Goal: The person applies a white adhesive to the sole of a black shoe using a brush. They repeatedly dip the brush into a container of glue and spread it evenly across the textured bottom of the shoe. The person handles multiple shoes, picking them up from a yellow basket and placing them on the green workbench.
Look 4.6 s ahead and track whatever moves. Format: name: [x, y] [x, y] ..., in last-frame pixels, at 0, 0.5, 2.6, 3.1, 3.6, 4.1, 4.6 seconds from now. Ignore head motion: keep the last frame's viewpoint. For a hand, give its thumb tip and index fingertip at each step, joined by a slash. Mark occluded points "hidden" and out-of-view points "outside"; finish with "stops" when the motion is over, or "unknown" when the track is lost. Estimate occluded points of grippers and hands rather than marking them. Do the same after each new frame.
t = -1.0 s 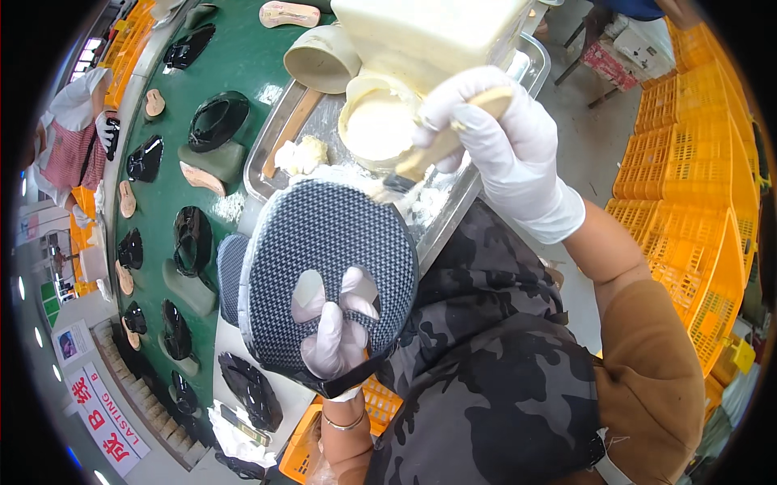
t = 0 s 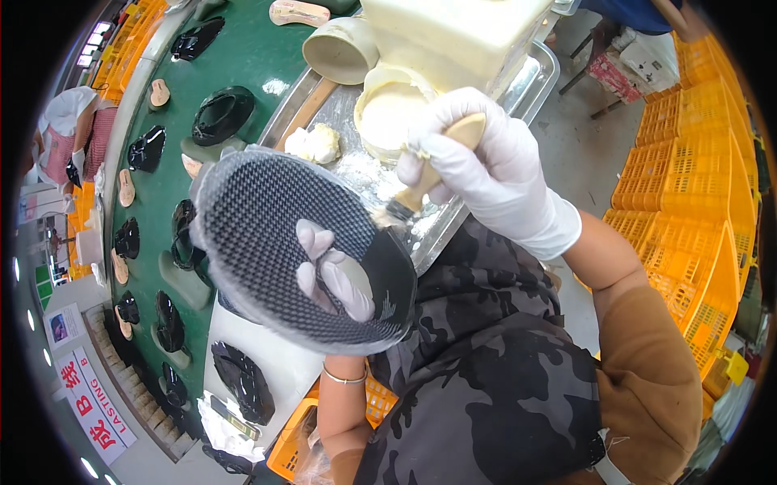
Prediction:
wooden-handled glue brush: [433, 170] [438, 211] outside outside outside [394, 9] [439, 70]
black shoe upper with mesh lining: [303, 252] [298, 256] [220, 359] [228, 336] [235, 354] stops
black shoe upper with mesh lining: [243, 382] [243, 382] [243, 382] [243, 382] [243, 382] [244, 386] [202, 442]
left hand: [333, 270]/[297, 257] [306, 260]/[285, 245] [239, 370]/[217, 361] [226, 344]/[224, 332] [241, 382]/[241, 381] [252, 416]/[236, 402] [213, 459]/[196, 446]
right hand: [423, 145]/[420, 137] [423, 181]/[421, 153] outside outside outside outside [463, 39]/[455, 30]

